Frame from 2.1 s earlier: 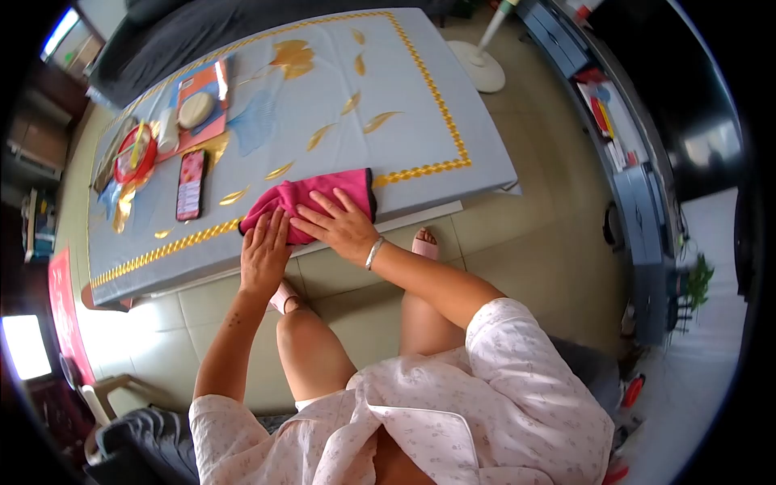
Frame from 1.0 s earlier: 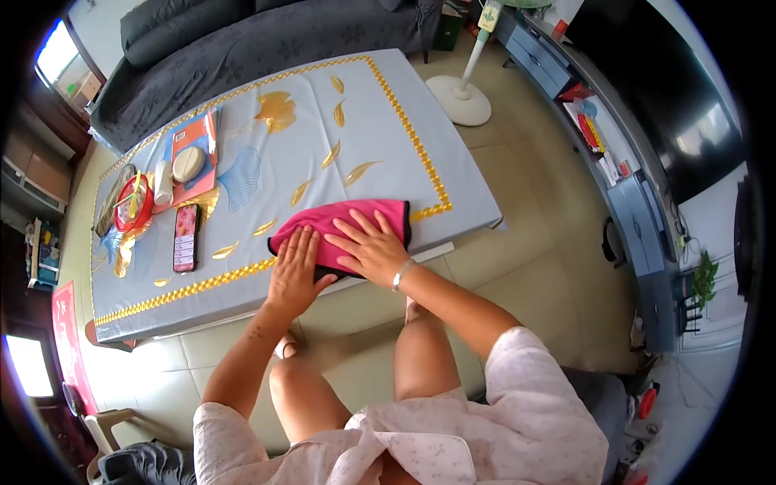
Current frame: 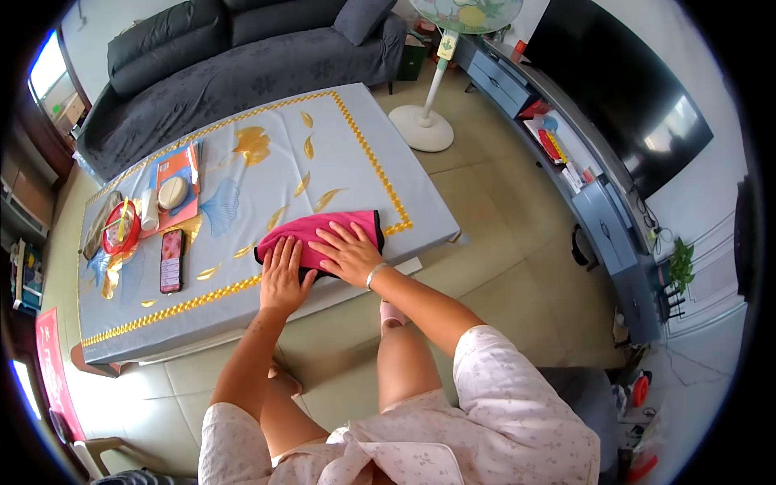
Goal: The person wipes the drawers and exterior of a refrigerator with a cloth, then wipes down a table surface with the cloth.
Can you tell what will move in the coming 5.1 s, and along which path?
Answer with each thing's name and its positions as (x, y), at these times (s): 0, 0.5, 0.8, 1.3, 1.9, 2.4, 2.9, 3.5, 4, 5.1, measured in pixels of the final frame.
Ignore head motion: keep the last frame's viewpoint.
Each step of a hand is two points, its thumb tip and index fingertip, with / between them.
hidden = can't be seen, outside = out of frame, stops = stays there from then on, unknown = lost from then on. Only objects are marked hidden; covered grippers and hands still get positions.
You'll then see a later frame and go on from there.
pink cloth with black trim: (320, 239) (319, 241) (319, 237) (320, 233) (305, 164) (319, 177) (289, 139) (254, 133) (342, 107) (284, 158)
left hand: (311, 266)/(296, 235) (313, 266)/(297, 237) (313, 269)/(297, 237) (316, 272)/(298, 237) (303, 183)/(288, 160) (317, 196)/(305, 170) (297, 160)/(285, 140) (273, 153)/(260, 138) (279, 159)/(266, 143) (275, 155)/(265, 142)
right hand: (323, 260)/(313, 237) (322, 260)/(312, 237) (322, 262)/(313, 238) (324, 263)/(312, 235) (306, 177)/(301, 161) (326, 195)/(316, 177) (295, 160)/(287, 142) (244, 149)/(242, 133) (335, 113)/(341, 102) (277, 165)/(277, 153)

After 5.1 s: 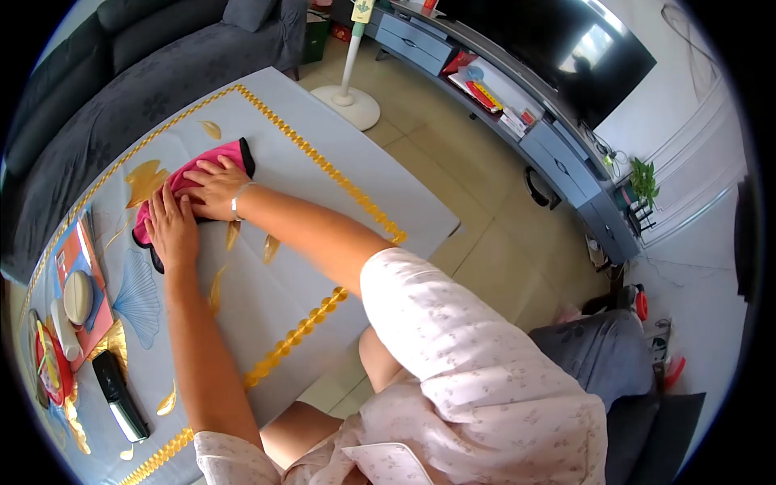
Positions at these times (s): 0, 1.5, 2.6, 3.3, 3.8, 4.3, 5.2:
pink cloth with black trim: (194, 194) (201, 284) (186, 309) (266, 335) (331, 280) (262, 222) (209, 278)
left hand: (181, 194)/(163, 180) (196, 337)/(171, 302) (197, 358)/(163, 331) (298, 390)/(248, 345) (345, 331)/(323, 279) (281, 261)/(244, 222) (235, 256)/(226, 252)
right hand: (188, 208)/(183, 190) (202, 324)/(181, 304) (188, 345)/(164, 320) (297, 368)/(259, 341) (350, 299)/(333, 264) (267, 229)/(256, 201) (221, 307)/(206, 274)

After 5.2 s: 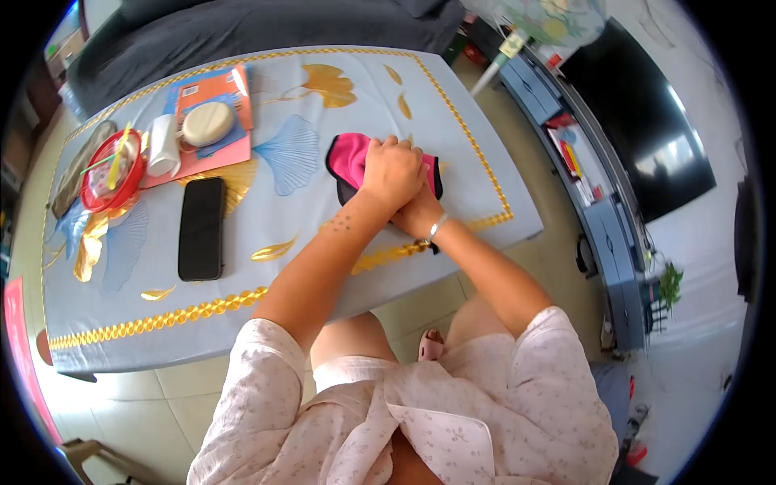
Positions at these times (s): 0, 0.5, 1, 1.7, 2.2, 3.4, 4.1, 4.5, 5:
pink cloth with black trim: (381, 170) (310, 138) (284, 94) (334, 127) (359, 121) (417, 179) (370, 238) (256, 322) (259, 327)
black smartphone: (201, 228) (201, 228) (201, 228) (201, 228) (201, 228) (201, 228) (201, 228) (201, 228) (204, 211)
left hand: (422, 162)/(411, 158) (347, 111)/(334, 102) (311, 104)/(298, 87) (334, 119)/(325, 104) (348, 124)/(337, 110) (352, 135)/(343, 116) (339, 258)/(354, 216) (229, 335)/(229, 307) (249, 335)/(236, 321)
right hand: (376, 197)/(373, 167) (330, 173)/(316, 139) (277, 123)/(268, 95) (347, 143)/(339, 116) (366, 137)/(355, 114) (439, 188)/(418, 169) (384, 256)/(363, 224) (262, 328)/(253, 314) (211, 285)/(205, 271)

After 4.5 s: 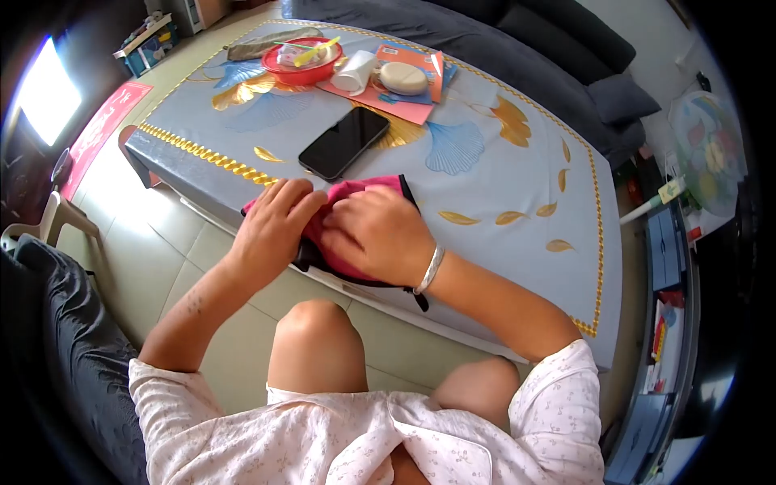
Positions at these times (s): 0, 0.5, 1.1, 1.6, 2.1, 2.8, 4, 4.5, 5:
pink cloth with black trim: (333, 227) (331, 235) (335, 225) (258, 127) (306, 204) (232, 140) (176, 148) (284, 217) (485, 289)
black smartphone: (344, 143) (359, 130) (380, 139) (459, 157) (469, 161) stops
left hand: (302, 218)/(325, 194) (316, 234)/(318, 214) (369, 242)/(384, 207) (290, 121)/(287, 100) (330, 219)/(342, 184) (239, 145)/(246, 124) (163, 156)/(162, 142) (279, 242)/(270, 206) (466, 322)/(491, 279)
right hand: (334, 235)/(337, 221) (322, 178)/(326, 167) (385, 160)/(394, 111) (464, 179)/(479, 142) (322, 204)/(309, 160) (247, 142)/(235, 111) (171, 161)/(172, 137) (312, 253)/(278, 204) (487, 331)/(499, 284)

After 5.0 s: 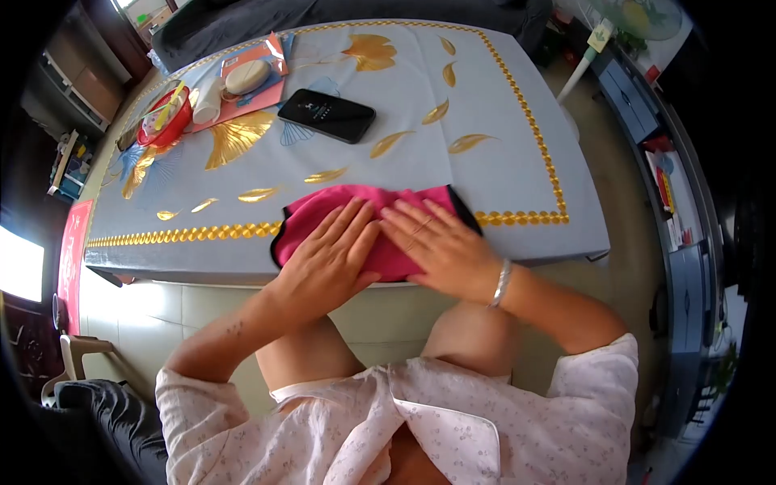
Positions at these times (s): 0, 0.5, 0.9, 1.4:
pink cloth with black trim: (376, 232) (390, 232) (245, 250) (172, 262)
left hand: (374, 274)/(373, 219) (374, 272)/(385, 224) (251, 285)/(237, 241) (165, 275)/(135, 275)
right hand: (411, 273)/(388, 220) (427, 270)/(403, 222) (276, 263)/(247, 233) (186, 273)/(161, 256)

